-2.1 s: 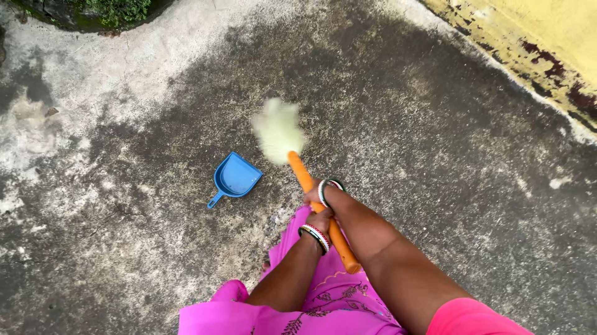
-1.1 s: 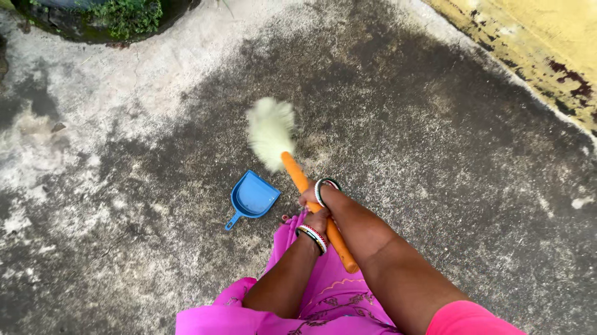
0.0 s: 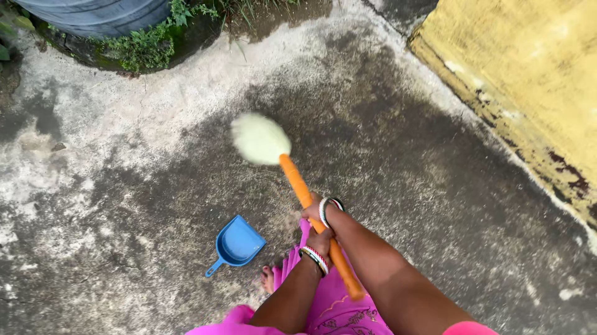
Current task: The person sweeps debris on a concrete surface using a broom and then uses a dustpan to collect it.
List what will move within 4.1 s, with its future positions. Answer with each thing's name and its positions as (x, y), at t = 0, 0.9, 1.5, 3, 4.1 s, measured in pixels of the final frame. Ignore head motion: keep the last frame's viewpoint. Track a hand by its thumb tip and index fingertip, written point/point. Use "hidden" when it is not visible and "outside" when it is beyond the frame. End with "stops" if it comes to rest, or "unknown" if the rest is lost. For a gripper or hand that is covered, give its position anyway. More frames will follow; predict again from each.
broom with orange handle and pale bristles: (288, 166) (268, 158) (291, 128) (327, 239) (338, 282)
left hand: (335, 228)/(330, 217) (320, 191)/(317, 188) (328, 167)/(327, 167) (348, 315)/(346, 308) outside
right hand: (303, 217)/(306, 199) (295, 199)/(295, 188) (302, 168)/(308, 161) (320, 283)/(325, 279) (324, 313)/(330, 309)

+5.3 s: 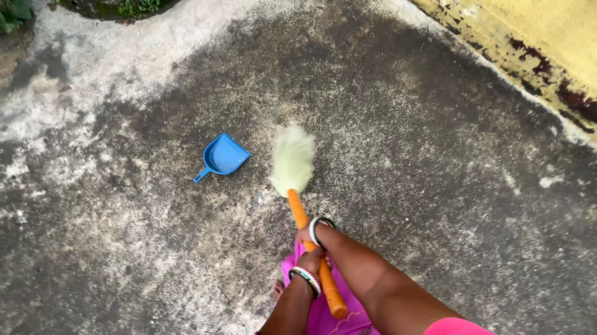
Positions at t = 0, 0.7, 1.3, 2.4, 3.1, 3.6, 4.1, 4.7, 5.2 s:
broom with orange handle and pale bristles: (296, 200) (313, 241) (276, 209) (336, 165) (306, 144) (280, 139) (272, 107) (260, 132) (344, 92)
left hand: (326, 248)/(323, 249) (308, 306)/(308, 304) (292, 298)/(288, 286) (346, 233)/(344, 227) (344, 214)/(338, 205) (303, 189)/(301, 185) (290, 181)/(286, 172) (299, 187)/(300, 184) (323, 168)/(327, 172)
right hand: (296, 240)/(301, 237) (290, 275)/(296, 275) (274, 263)/(282, 245) (326, 209)/(331, 205) (314, 196)/(321, 181) (282, 179)/(286, 178) (275, 166)/(285, 148) (273, 175)/(277, 163) (320, 147)/(326, 142)

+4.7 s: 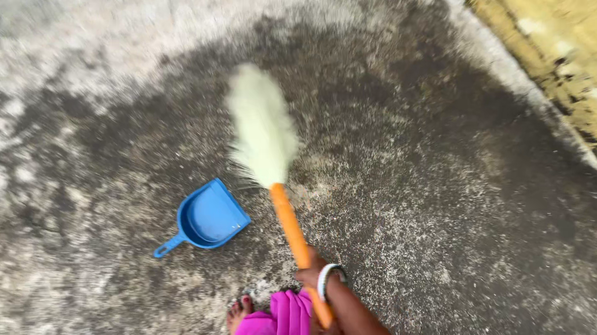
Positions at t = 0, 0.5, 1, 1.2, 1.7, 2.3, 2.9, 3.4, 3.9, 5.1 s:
broom with orange handle and pale bristles: (280, 195) (415, 158) (342, 137) (286, 133) (320, 120) (287, 156) (362, 130) (285, 156) (362, 166) (317, 192)
left hand: (336, 301)/(334, 289) (369, 266)/(372, 269) (339, 217)/(345, 224) (317, 202)/(332, 203) (354, 186)/(378, 184) (326, 202)/(349, 188) (358, 192)/(374, 205) (333, 207)/(351, 200) (361, 178)/(366, 183) (325, 185)/(327, 188)
right hand: (296, 274)/(302, 249) (370, 235)/(379, 228) (331, 193)/(338, 190) (305, 185)/(310, 175) (348, 181)/(353, 166) (322, 197)/(320, 180) (359, 181)/(368, 172) (311, 192)/(314, 177) (376, 209)/(382, 199) (329, 219)/(332, 198)

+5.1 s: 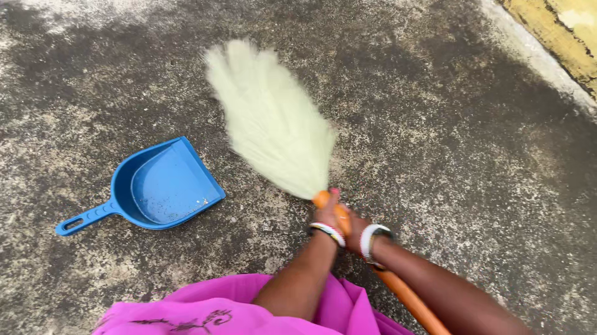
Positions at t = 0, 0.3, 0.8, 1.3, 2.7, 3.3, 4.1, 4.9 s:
broom with orange handle and pale bristles: (322, 198) (329, 192) (371, 214) (397, 203) (455, 265) (456, 253) (420, 246) (396, 230)
blue plastic dustpan: (162, 185) (162, 185) (162, 185) (162, 185) (290, 180) (298, 173) (294, 177) (294, 180)
left hand: (334, 190)/(335, 198) (344, 184)/(340, 189) (378, 201)/(370, 200) (338, 134)/(332, 114) (243, 197)/(245, 178) (250, 195)/(247, 182) (249, 201)/(248, 182) (252, 194)/(255, 174)
right hand: (333, 239)/(342, 211) (347, 229)/(356, 207) (386, 261)/(394, 242) (413, 241)/(419, 220) (450, 305)/(468, 289) (452, 290)/(467, 282) (420, 286)/(428, 274) (403, 267)/(413, 248)

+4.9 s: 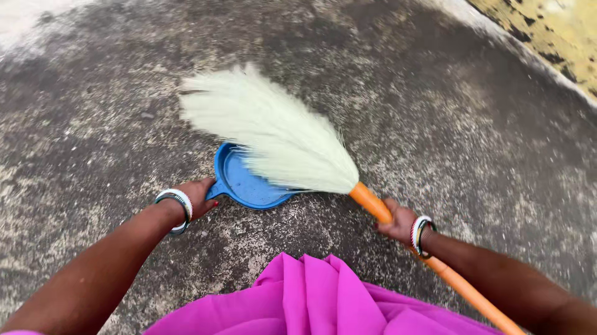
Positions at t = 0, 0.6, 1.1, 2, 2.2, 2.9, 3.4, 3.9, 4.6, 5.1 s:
broom with orange handle and pale bristles: (363, 195) (388, 201) (399, 189) (393, 188) (406, 185) (392, 183) (398, 201) (384, 191) (373, 203) (390, 170)
blue plastic dustpan: (252, 177) (256, 169) (258, 168) (255, 169) (254, 170) (257, 174) (261, 173) (259, 175) (249, 172) (204, 173)
left hand: (216, 203)/(213, 183) (218, 192)/(208, 188) (213, 201)/(205, 188) (213, 199)/(206, 188) (211, 201)/(204, 190) (209, 198)/(207, 184) (216, 200)/(212, 190) (216, 202)/(211, 187) (205, 201)/(198, 192) (161, 208)/(155, 193)
right hand: (378, 226)/(383, 205) (398, 234)/(405, 214) (401, 219)/(410, 198) (397, 220)/(406, 199) (407, 217)/(421, 197) (395, 217)/(403, 196) (400, 231)/(413, 214) (390, 225)/(397, 204) (382, 234)/(389, 214) (392, 202)/(404, 181)

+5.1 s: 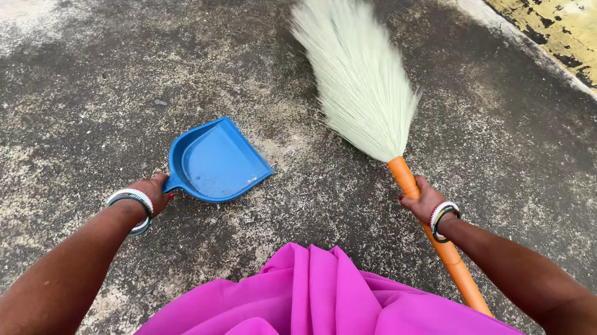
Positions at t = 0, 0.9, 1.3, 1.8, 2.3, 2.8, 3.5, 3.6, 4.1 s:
broom with orange handle and pale bristles: (399, 167) (385, 174) (349, 205) (418, 164) (357, 159) (419, 149) (389, 156) (401, 146) (368, 172)
blue plastic dustpan: (215, 162) (188, 172) (187, 173) (215, 170) (249, 167) (252, 165) (254, 167) (252, 168) (250, 170)
left hand: (172, 195)/(166, 180) (140, 206)/(136, 190) (139, 206)/(135, 188) (168, 204)/(166, 185) (206, 199)/(202, 181) (210, 201)/(207, 186) (213, 200)/(209, 183) (209, 202)/(205, 187) (207, 203)/(205, 186)
right hand: (401, 199)/(413, 178) (390, 207)/(399, 189) (363, 235)/(366, 211) (414, 195)/(429, 180) (370, 189)/(378, 170) (417, 180)/(432, 162) (396, 187)/(404, 168) (403, 177)/(415, 160) (378, 202)/(387, 183)

